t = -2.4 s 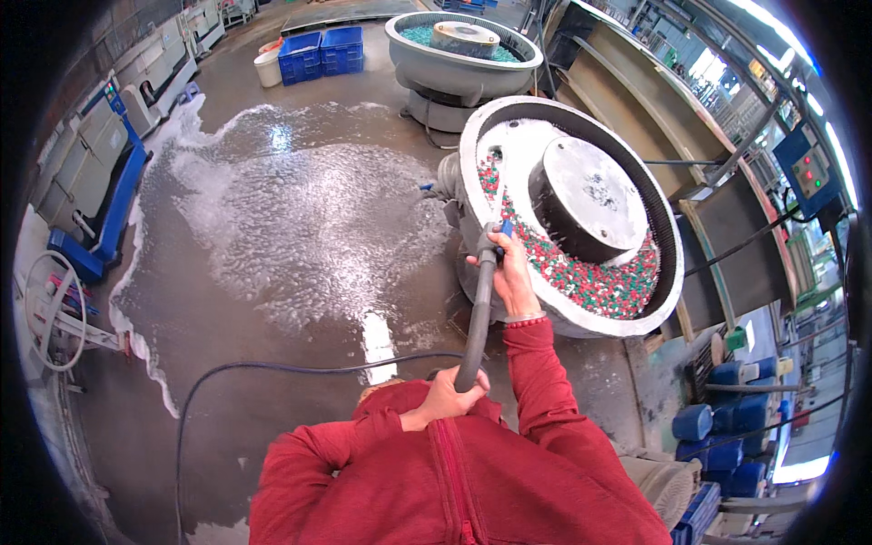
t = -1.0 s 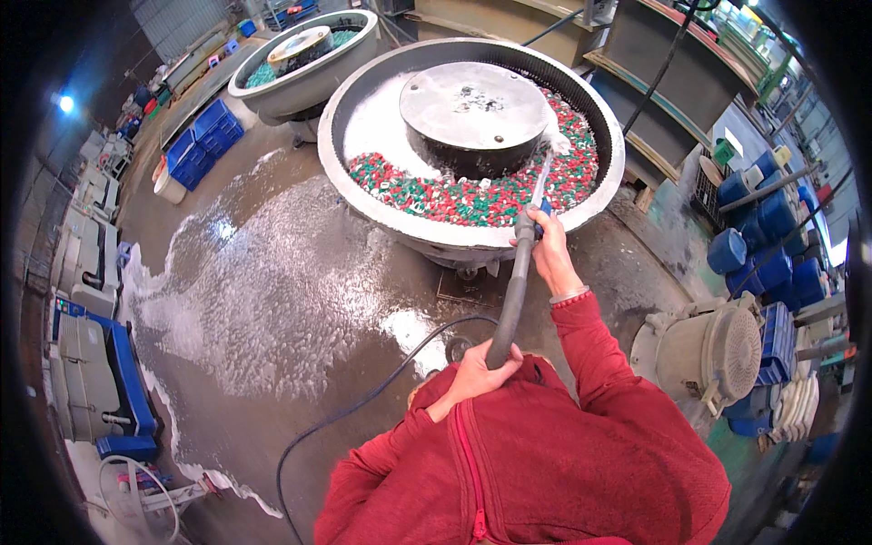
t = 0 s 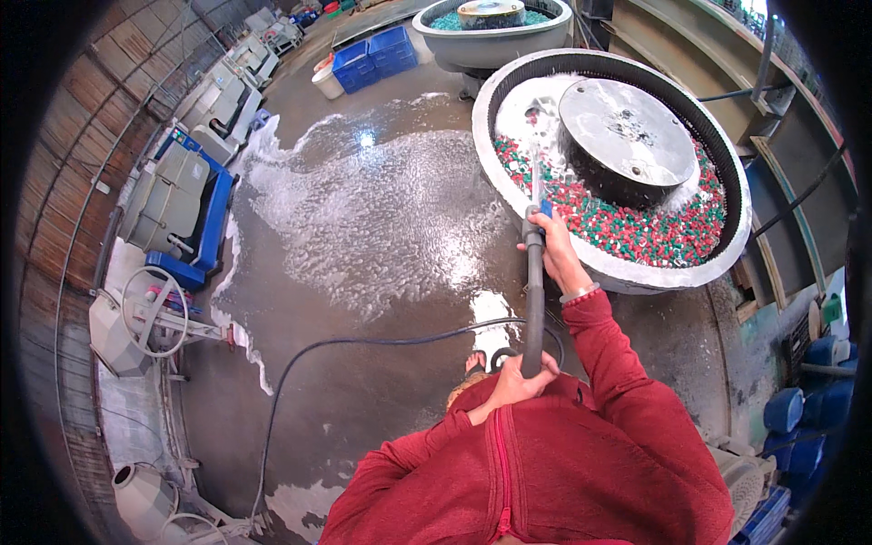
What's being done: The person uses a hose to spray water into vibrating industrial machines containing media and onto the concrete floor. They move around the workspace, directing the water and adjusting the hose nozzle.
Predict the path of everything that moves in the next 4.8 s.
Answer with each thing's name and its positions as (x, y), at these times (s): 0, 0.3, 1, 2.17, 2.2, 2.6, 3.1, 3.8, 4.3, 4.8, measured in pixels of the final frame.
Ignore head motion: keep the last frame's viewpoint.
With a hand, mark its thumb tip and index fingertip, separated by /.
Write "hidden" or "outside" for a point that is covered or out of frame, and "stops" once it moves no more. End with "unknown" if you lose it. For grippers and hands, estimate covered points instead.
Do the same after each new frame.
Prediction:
dark grey hose with blue valve nozzle: (535, 302) (535, 297) (506, 275) (599, 305) (597, 305) (570, 304) (580, 321) (513, 281) (490, 282) (524, 291)
left hand: (553, 372)/(553, 373) (560, 376)/(561, 377) (530, 351)/(531, 352) (587, 359)/(585, 353) (587, 360)/(585, 354) (589, 370)/(586, 369) (591, 387)/(591, 384) (524, 345)/(523, 346) (489, 344)/(487, 341) (513, 352)/(514, 351)
right hand: (532, 214)/(533, 209) (526, 209)/(528, 201) (495, 187)/(499, 179) (636, 242)/(633, 247) (634, 241)/(631, 246) (572, 223)/(571, 221) (578, 230)/(573, 232) (529, 195)/(526, 193) (521, 207)/(522, 205) (565, 228)/(563, 225)

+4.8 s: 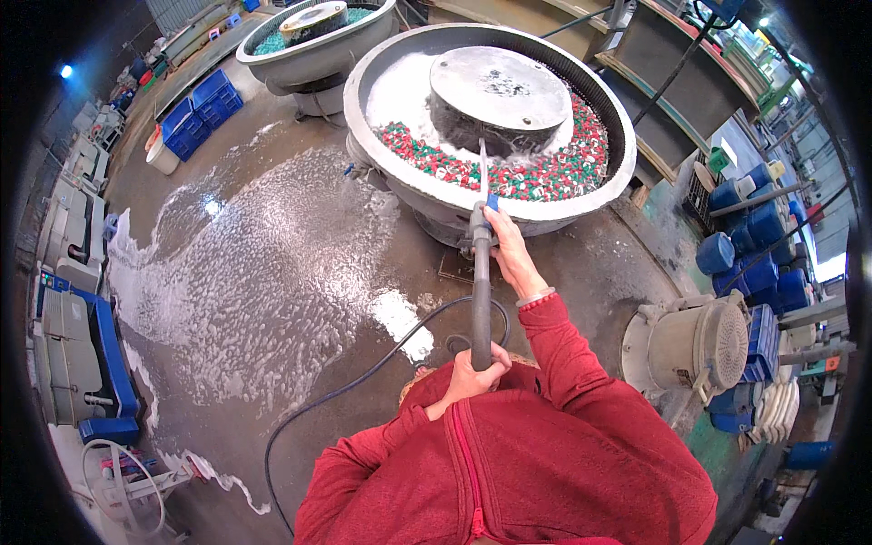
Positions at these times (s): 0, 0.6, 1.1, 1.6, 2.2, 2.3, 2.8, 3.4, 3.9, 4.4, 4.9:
dark grey hose with blue valve nozzle: (481, 297) (544, 276) (501, 262) (496, 260) (492, 251) (490, 250) (496, 246) (491, 238) (501, 231) stops
left hand: (505, 364)/(507, 362) (571, 329)/(572, 328) (548, 319)/(549, 318) (534, 320)/(535, 318) (530, 299)/(530, 300) (530, 296)/(531, 297) (537, 290)/(537, 291) (536, 282)/(536, 282) (536, 274)/(536, 276) stops
right hand: (491, 211)/(483, 208) (537, 201)/(526, 202) (466, 193)/(464, 181) (468, 190)/(466, 184) (465, 179)/(464, 174) (461, 181)/(459, 177) (463, 179)/(457, 174) (456, 179)/(452, 174) (477, 173)/(474, 172) stops

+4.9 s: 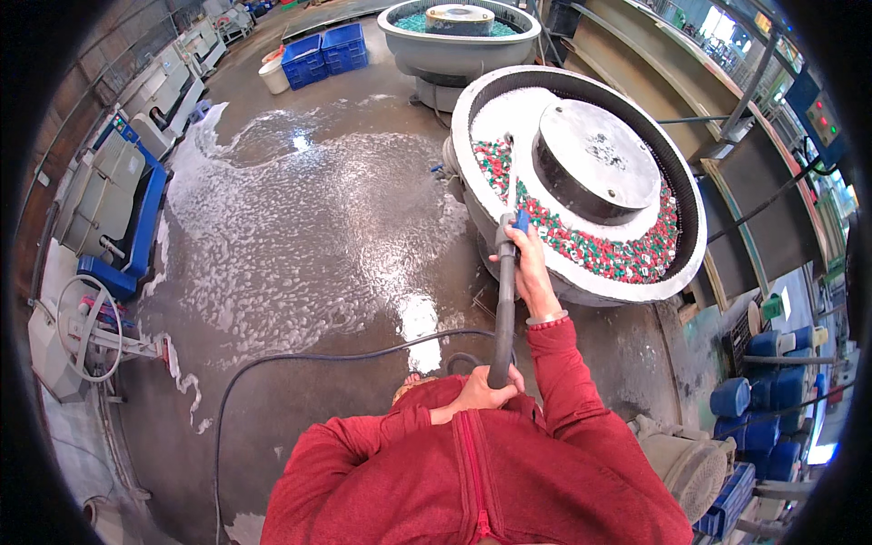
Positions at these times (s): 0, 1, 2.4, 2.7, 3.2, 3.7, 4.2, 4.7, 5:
dark grey hose with blue valve nozzle: (504, 313) (520, 304) (541, 309) (542, 311) (564, 320) (596, 331) (574, 317) (566, 298) (560, 290)
left hand: (517, 390)/(519, 389) (530, 379)/(532, 379) (551, 373)/(553, 374) (555, 369)/(556, 369) (561, 374)/(562, 371) (584, 380)/(586, 378) (585, 365)/(584, 363) (575, 344)/(575, 343) (568, 338)/(567, 334)
right hand: (513, 229)/(512, 224) (526, 223)/(525, 213) (543, 229)/(540, 220) (547, 237)/(545, 235) (591, 265)/(585, 267) (626, 276)/(620, 276) (580, 257)/(581, 246) (580, 248)/(575, 232) (559, 218)/(565, 211)

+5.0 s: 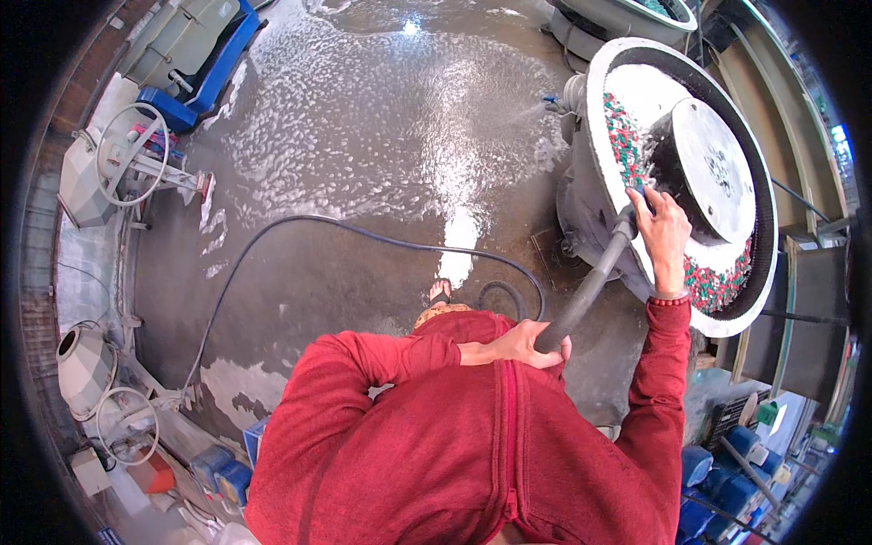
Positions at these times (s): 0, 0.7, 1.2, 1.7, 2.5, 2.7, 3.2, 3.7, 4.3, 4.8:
dark grey hose with blue valve nozzle: (587, 292) (546, 246) (553, 231) (547, 223) (533, 207) (517, 212) (451, 207) (390, 191) (269, 139) (222, 120)
left hand: (561, 360)/(563, 355) (547, 316)/(550, 310) (555, 287)/(553, 283) (544, 271)/(544, 266) (543, 227)/(540, 220) (539, 224)/(535, 219) (479, 185)/(474, 184) (302, 156)/(296, 157) (200, 133)/(197, 145) (168, 139)/(166, 134)
right hand: (634, 194)/(646, 191) (568, 160)/(560, 184) (559, 160)/(557, 169) (549, 162)/(550, 168) (516, 169)/(521, 175) (488, 185)/(491, 188) (409, 187)/(418, 197) (485, 190)/(472, 184) (399, 141)/(408, 142) (348, 87)/(359, 83)

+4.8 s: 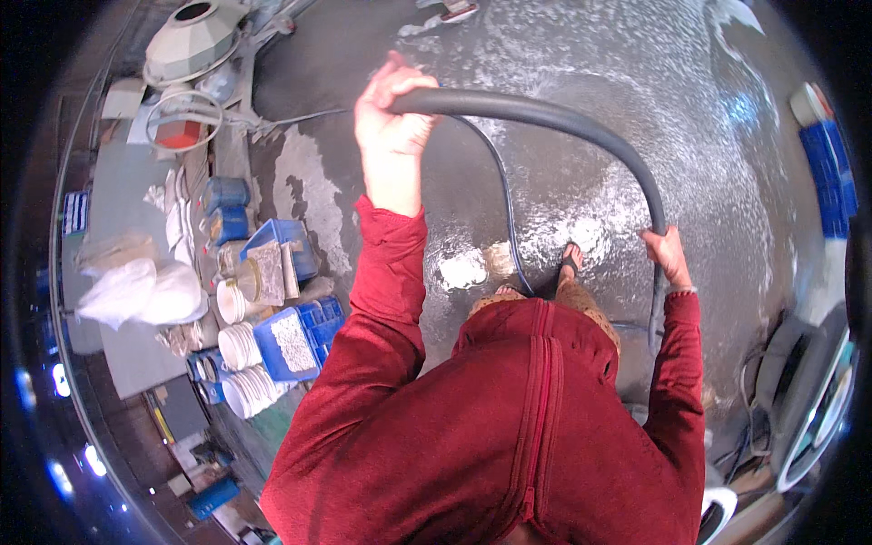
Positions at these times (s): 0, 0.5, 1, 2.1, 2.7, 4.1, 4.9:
dark grey hose with blue valve nozzle: (497, 105) (504, 204) (558, 170) (617, 35) (666, 92) (750, 97) outside
left hand: (389, 65)/(388, 61) (428, 148)/(444, 133) (541, 87)/(556, 70) outside (688, 89)/(698, 92) (767, 87)/(775, 89) unknown
right hand: (642, 232)/(650, 246) (643, 241)/(645, 241) (672, 243)/(677, 237) (641, 224)/(638, 230) (651, 274)/(646, 277) (641, 277)/(641, 274) (669, 210)/(666, 210)

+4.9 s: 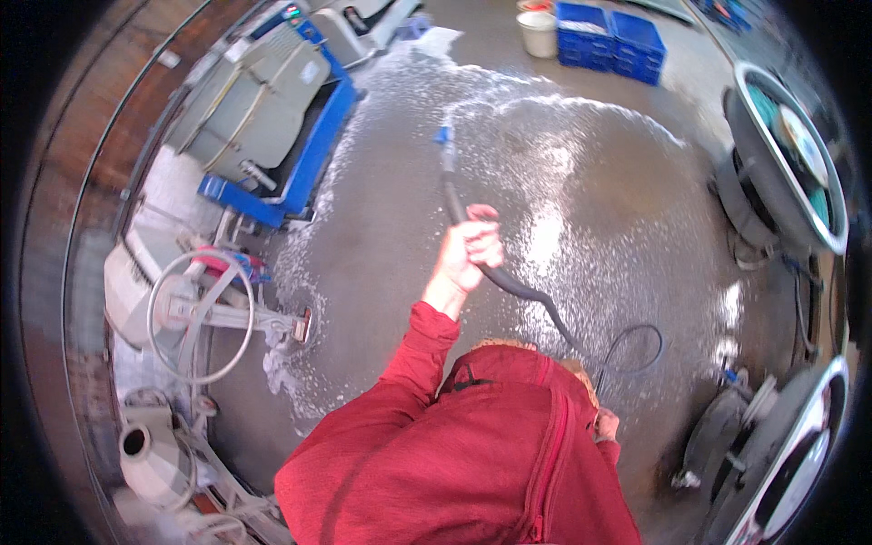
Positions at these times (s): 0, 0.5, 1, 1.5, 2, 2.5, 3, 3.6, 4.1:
dark grey hose with blue valve nozzle: (497, 275) (526, 253) (565, 260) (534, 121) (453, 28) outside (475, 3) (477, 9) (473, 53)
left hand: (489, 227)/(491, 215) (497, 190)/(497, 174) (545, 204)/(542, 193) (514, 85)/(510, 73) (418, 5)/outside outside outside (450, 5)/(444, 2) (451, 48)/(447, 46)
right hand: (599, 411)/(598, 408) (631, 396)/(628, 392) (639, 419)/(637, 419) (626, 344)/(622, 345) (596, 275)/(594, 277) (604, 186)/(602, 188) (624, 179)/(622, 182) (595, 141)/(594, 144) (612, 157)/(610, 170)

